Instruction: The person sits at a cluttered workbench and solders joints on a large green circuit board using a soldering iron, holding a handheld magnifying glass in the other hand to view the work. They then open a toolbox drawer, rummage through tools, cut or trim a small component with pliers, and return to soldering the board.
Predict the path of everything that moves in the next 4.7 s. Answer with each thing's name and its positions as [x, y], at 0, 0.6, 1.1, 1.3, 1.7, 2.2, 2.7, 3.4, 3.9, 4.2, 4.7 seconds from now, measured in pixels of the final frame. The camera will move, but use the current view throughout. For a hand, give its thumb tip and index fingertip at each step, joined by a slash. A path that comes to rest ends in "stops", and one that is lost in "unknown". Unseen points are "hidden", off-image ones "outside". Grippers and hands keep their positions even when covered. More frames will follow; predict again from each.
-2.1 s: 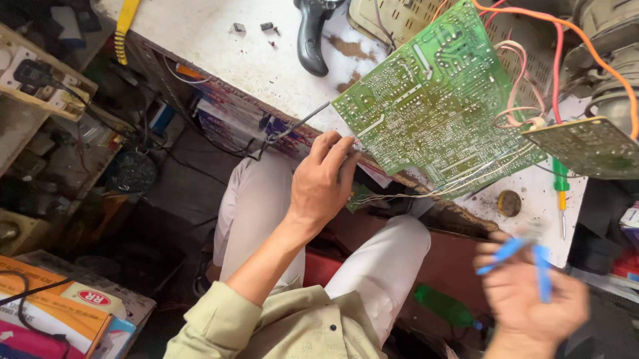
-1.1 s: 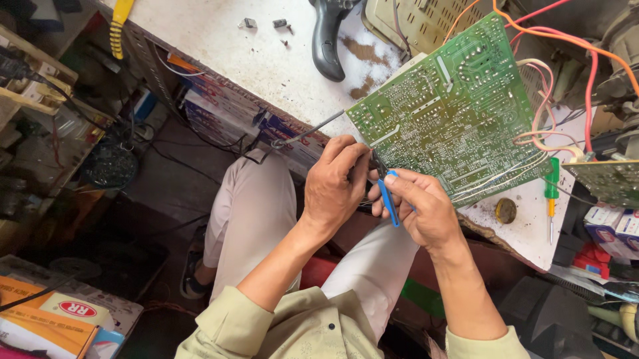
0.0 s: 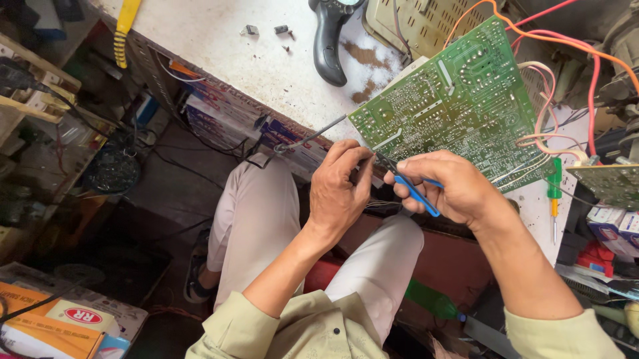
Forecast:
blue-handled cutting pliers: [403, 182] [403, 174] [408, 169] [409, 170] [385, 219] [415, 260] [579, 263] [564, 220] stops
yellow soldering iron: [128, 14] [128, 14] [128, 14] [128, 14] [128, 14] [128, 14] [128, 14] [128, 14] [128, 14] outside [254, 205]
left hand: [371, 160]/[370, 151] [364, 143]/[361, 132] [366, 140]/[362, 130] [364, 146]/[364, 135] [354, 150]/[352, 143] [360, 184]/[360, 178] [253, 214]/[265, 194] [174, 206]/[173, 191] [177, 48]/[167, 20] outside [274, 269]/[254, 287]
right hand: [407, 162]/[394, 179] [405, 154]/[388, 169] [409, 144]/[391, 167] [409, 146]/[397, 168] [395, 207]/[373, 216] [414, 267]/[399, 245] [550, 262]/[577, 261] [559, 237]/[579, 232] [424, 186]/[423, 186] [388, 191]/[388, 187] [255, 265]/[269, 238]

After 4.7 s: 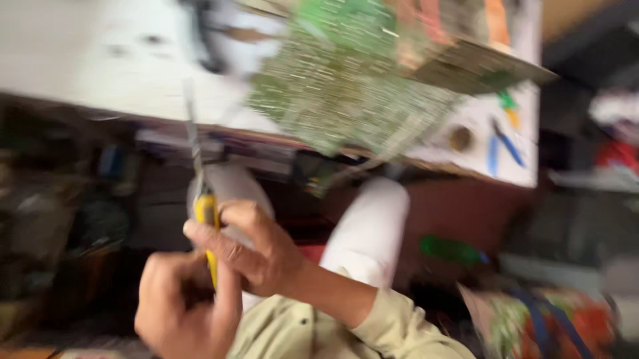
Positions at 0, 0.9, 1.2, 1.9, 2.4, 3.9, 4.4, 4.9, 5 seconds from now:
yellow soldering iron: [207, 211] [507, 193] [508, 202] [372, 172] [371, 172] [294, 207] [326, 213] [408, 166] [406, 162]
left hand: [224, 254]/[209, 269] [309, 230]/[305, 224] [309, 227]/[305, 221] [310, 163]/[311, 142] [310, 169]/[312, 140] [301, 243]/[306, 240] [270, 242]/[269, 232] [273, 216]/[278, 216] [267, 217]/[271, 217]
right hand: [211, 255]/[200, 232] [509, 194]/[511, 186] [526, 206]/[510, 208] [390, 169]/[382, 163] [391, 169]/[382, 165] [294, 228]/[297, 210] [347, 217]/[338, 201] [428, 162]/[421, 155] [425, 156]/[419, 150]

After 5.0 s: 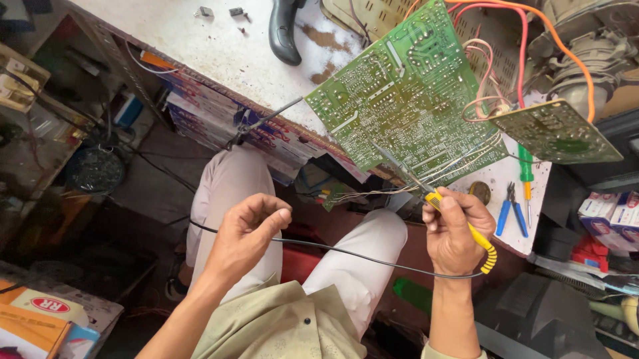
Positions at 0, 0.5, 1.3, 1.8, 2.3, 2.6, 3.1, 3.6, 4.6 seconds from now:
yellow soldering iron: [435, 200] [433, 194] [428, 195] [428, 195] [429, 196] [432, 194] [431, 196] [470, 237] [432, 202]
black handheld magnifying glass: [285, 20] [285, 20] [285, 20] [285, 20] [285, 20] [282, 34] [278, 53] [349, 184] [361, 179]
left hand: [285, 214]/[287, 215] [277, 209]/[279, 212] [278, 212]/[282, 213] [281, 202]/[282, 204] [288, 59]/[275, 32] [290, 34]/[290, 10] [289, 4]/[287, 9] [345, 202]/[345, 192] [362, 198]/[362, 181]
right hand: [450, 201]/[445, 194] [448, 195]/[444, 188] [439, 197]/[438, 191] [439, 199]/[439, 192] [442, 198]/[438, 192] [447, 191]/[439, 188] [447, 192]/[432, 189] [486, 239]/[473, 235] [449, 201]/[442, 199]

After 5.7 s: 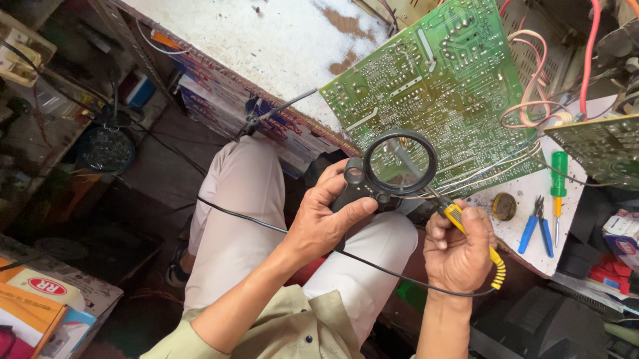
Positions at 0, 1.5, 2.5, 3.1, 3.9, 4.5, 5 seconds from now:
yellow soldering iron: [454, 213] [453, 208] [452, 210] [451, 210] [458, 220] [497, 265] [492, 301]
black handheld magnifying glass: [373, 185] [375, 186] [376, 186] [375, 186] [375, 187] [371, 182] [350, 184]
left hand: [373, 207]/[376, 185] [375, 208]/[377, 187] [375, 208]/[376, 185] [375, 208]/[376, 187] [377, 210]/[380, 185] [362, 208]/[365, 181] [351, 208]/[351, 183]
right hand: [472, 213]/[460, 208] [472, 207]/[464, 204] [472, 208]/[463, 206] [470, 210]/[462, 207] [477, 222]/[468, 216] [518, 268]/[502, 259] [503, 308]/[497, 297]

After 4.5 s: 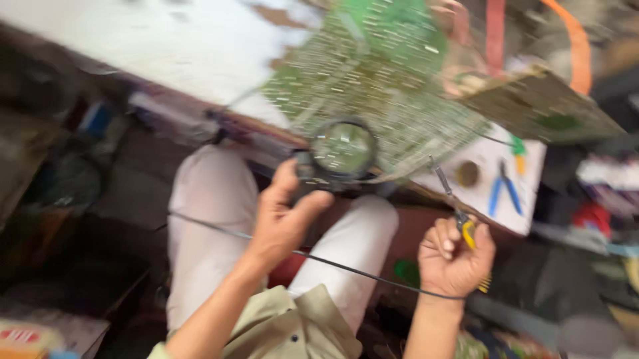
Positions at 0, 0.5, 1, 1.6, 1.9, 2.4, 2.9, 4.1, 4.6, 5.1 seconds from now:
yellow soldering iron: [466, 229] [473, 263] [505, 240] [490, 230] [425, 198] [413, 189] [411, 186] [413, 185] [412, 186] [416, 179]
black handheld magnifying glass: [326, 172] [306, 177] [321, 178] [338, 175] stops
left hand: [323, 199]/[322, 172] [312, 201]/[311, 176] [326, 199]/[323, 182] [340, 201]/[340, 175] stops
right hand: [486, 229]/[470, 222] [485, 268]/[478, 259] [519, 242]/[519, 240] [509, 242]/[497, 238] [441, 200]/[435, 195] [426, 190]/[423, 182] [425, 186]/[421, 178] [426, 185]/[423, 178] [426, 185]/[422, 179] [433, 177]/[425, 175]

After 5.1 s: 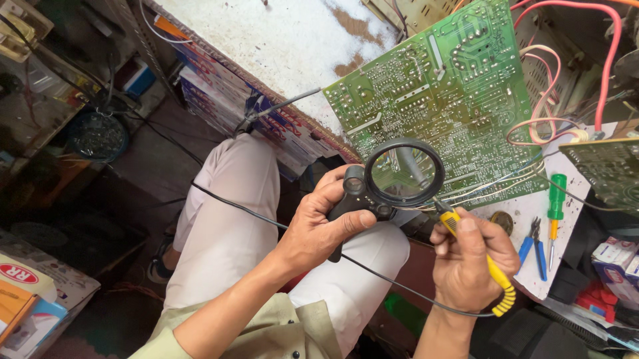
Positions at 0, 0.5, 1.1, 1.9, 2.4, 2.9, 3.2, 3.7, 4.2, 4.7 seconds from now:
yellow soldering iron: [451, 220] [461, 212] [463, 212] [471, 204] [474, 213] [469, 205] [471, 202] [481, 214] [468, 206] [471, 209]
right hand: [471, 223]/[462, 218] [483, 214]/[474, 207] [484, 213]/[477, 207] [492, 202]/[479, 201] [496, 211]/[483, 209] [490, 201]/[478, 201] [492, 199]/[479, 200] [501, 212]/[488, 210] [488, 201]/[475, 200] [493, 205]/[479, 205]

